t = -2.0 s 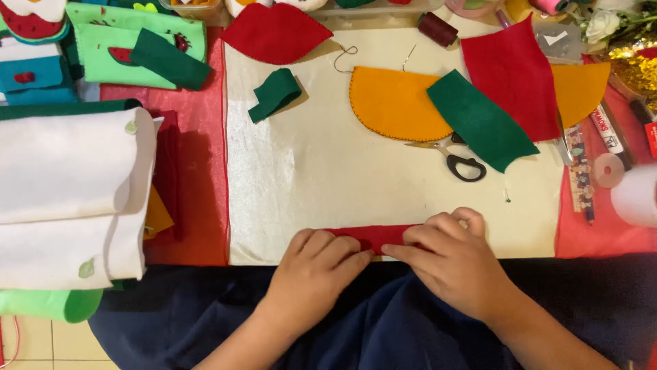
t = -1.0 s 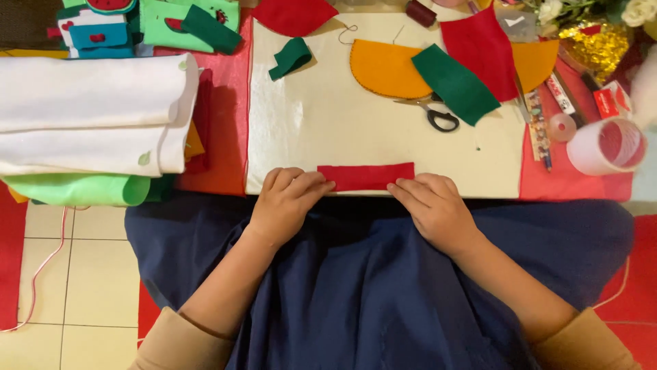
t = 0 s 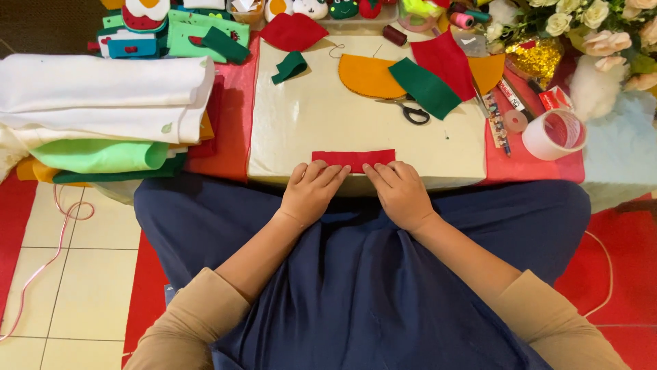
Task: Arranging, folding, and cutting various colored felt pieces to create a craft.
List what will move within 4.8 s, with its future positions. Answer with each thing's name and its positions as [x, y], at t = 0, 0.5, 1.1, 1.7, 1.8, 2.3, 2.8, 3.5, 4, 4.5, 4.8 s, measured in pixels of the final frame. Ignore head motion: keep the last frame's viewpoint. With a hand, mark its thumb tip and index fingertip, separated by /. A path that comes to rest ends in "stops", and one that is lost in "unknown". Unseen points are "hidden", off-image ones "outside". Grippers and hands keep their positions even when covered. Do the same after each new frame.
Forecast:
left hand: [339, 172]/[349, 166] [331, 169]/[341, 167] [328, 167]/[334, 167] [336, 179]/[348, 167] [336, 178]/[346, 166] [338, 177]/[350, 166] [341, 177]/[357, 168] [332, 177]/[344, 171] [325, 176]/[340, 172] [320, 167]/[346, 168] [324, 163]/[341, 168]
right hand: [374, 174]/[362, 164] [374, 172]/[368, 166] [369, 176]/[367, 167] [367, 177]/[358, 165] [369, 176]/[358, 165] [366, 177]/[357, 168] [373, 176]/[361, 166] [375, 178]/[366, 170] [388, 175]/[374, 172] [386, 169]/[376, 167] [381, 167]/[368, 171]

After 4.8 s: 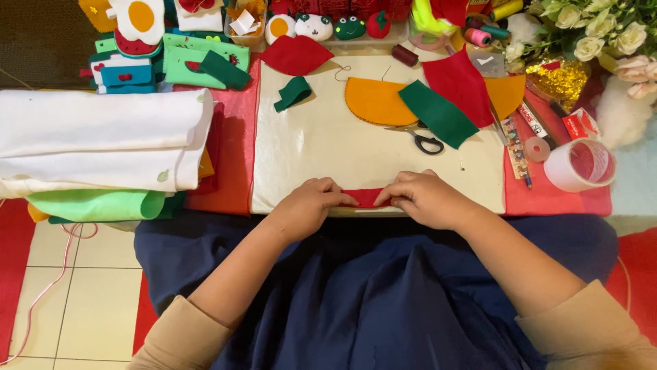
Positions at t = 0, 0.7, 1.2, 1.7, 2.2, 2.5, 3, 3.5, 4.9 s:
left hand: [333, 197]/[351, 202] [332, 195]/[352, 201] [336, 206]/[340, 197] [340, 225]/[345, 199] [329, 209]/[343, 198] [324, 207]/[339, 203] [326, 210]/[334, 206] [325, 207]/[332, 202] [328, 197]/[330, 194]
right hand: [394, 201]/[380, 205] [391, 199]/[380, 197] [385, 203]/[374, 197] [392, 216]/[379, 196] [396, 209]/[377, 193] [403, 202]/[385, 203] [405, 207]/[394, 200] [406, 193]/[397, 197] [395, 193]/[391, 193]

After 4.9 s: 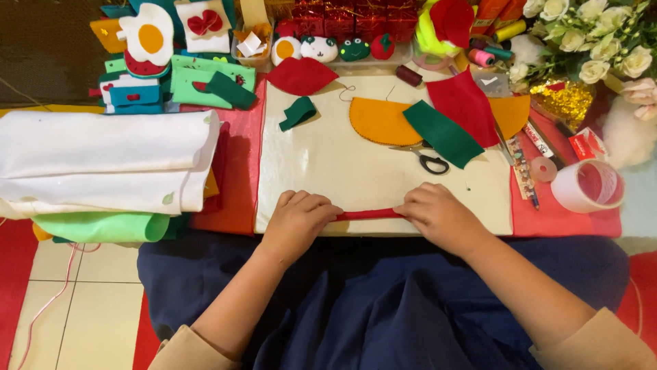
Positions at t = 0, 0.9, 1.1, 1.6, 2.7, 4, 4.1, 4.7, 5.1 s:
red rectangular felt strip: [368, 214] [369, 212] [369, 211] [370, 210] [379, 231] [441, 292] [442, 311] [437, 310] [427, 282]
left hand: [335, 216]/[337, 212] [327, 216]/[337, 210] [335, 218]/[347, 205] [348, 236]/[358, 206] [353, 226]/[359, 217] [419, 331]/[464, 305] [430, 354]/[460, 313] [423, 355]/[457, 308] [415, 325]/[448, 281]
right hand: [402, 212]/[398, 212] [404, 209]/[397, 207] [401, 211]/[392, 204] [396, 228]/[373, 203] [402, 231]/[401, 230] [453, 262]/[432, 242] [500, 290]/[438, 232] [470, 254]/[463, 236] [441, 256]/[436, 242]

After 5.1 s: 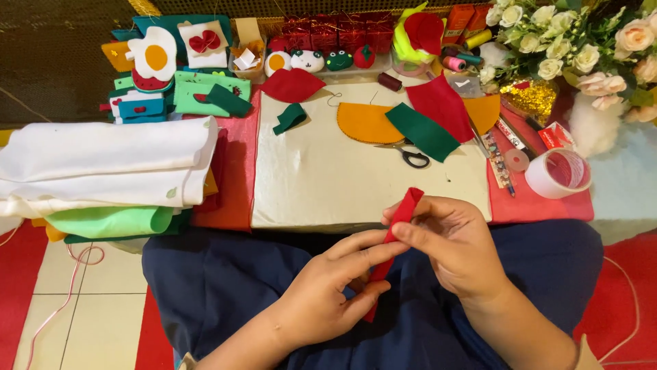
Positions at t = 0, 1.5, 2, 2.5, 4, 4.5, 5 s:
red rectangular felt strip: [389, 254] [378, 269] [386, 261] [392, 256] [354, 202] stops
left hand: [379, 293]/[403, 248] [349, 299]/[377, 282] [336, 318]/[388, 282] [346, 318]/[395, 275] [316, 197]/[328, 184] [338, 216]/[348, 203] [331, 216]/[338, 204]
right hand: [402, 232]/[397, 220] [429, 233]/[424, 221] [423, 227]/[423, 210] [421, 239]/[408, 194] [384, 203]/[382, 190] [367, 203]/[356, 201] [377, 218]/[378, 213]

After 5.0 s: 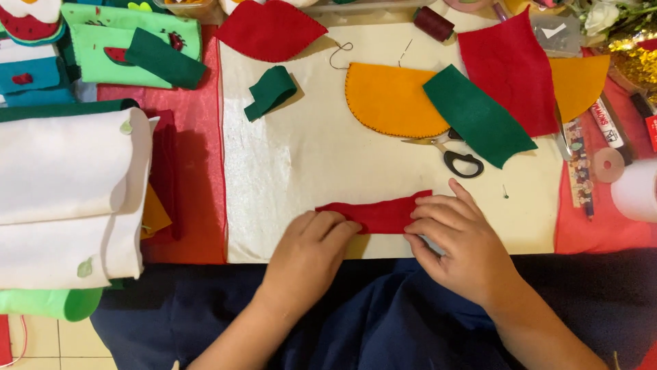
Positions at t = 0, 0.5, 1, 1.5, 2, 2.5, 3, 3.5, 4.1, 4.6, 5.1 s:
left hand: [347, 243]/[356, 224] [319, 245]/[318, 214] [357, 245]/[372, 223] [358, 239]/[368, 224] [354, 243]/[358, 202] [348, 240]/[358, 227] [355, 233]/[360, 224] [361, 233]/[363, 219] [350, 217]/[368, 215] [367, 223]/[371, 221] [355, 237]/[364, 206]
right hand: [409, 240]/[411, 236] [426, 239]/[424, 229] [506, 184]/[502, 173] [611, 131]/[613, 112] [643, 143]/[634, 127] [384, 236]/[366, 224] [390, 231]/[383, 223] [393, 229]/[381, 217] [399, 219]/[385, 223] [392, 219]/[387, 215] [395, 236]/[384, 208]

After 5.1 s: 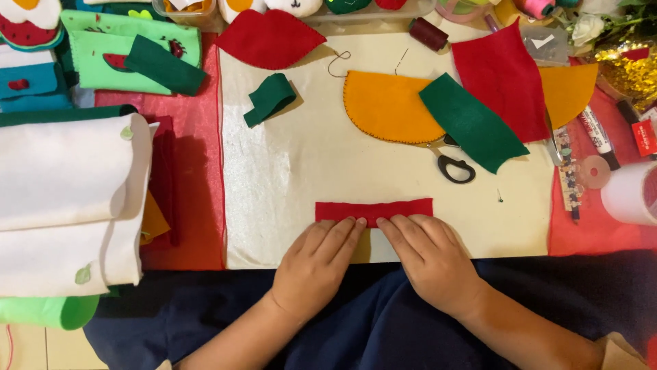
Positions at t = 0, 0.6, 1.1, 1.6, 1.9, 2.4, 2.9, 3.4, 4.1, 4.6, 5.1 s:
left hand: [350, 245]/[359, 215] [336, 230]/[349, 213] [346, 224]/[352, 214] [343, 232]/[360, 219] [341, 228]/[357, 218] [340, 230]/[357, 219] [345, 224]/[353, 215] [346, 235]/[354, 217] [346, 222]/[350, 211] [331, 223]/[330, 206] [323, 213]/[323, 209]
right hand: [390, 244]/[379, 217] [395, 233]/[379, 215] [396, 222]/[380, 214] [397, 222]/[380, 216] [395, 222]/[380, 217] [394, 222]/[377, 219] [390, 223]/[376, 216] [394, 231]/[377, 209] [385, 217]/[372, 209] [382, 214]/[369, 207] [379, 213]/[369, 206]

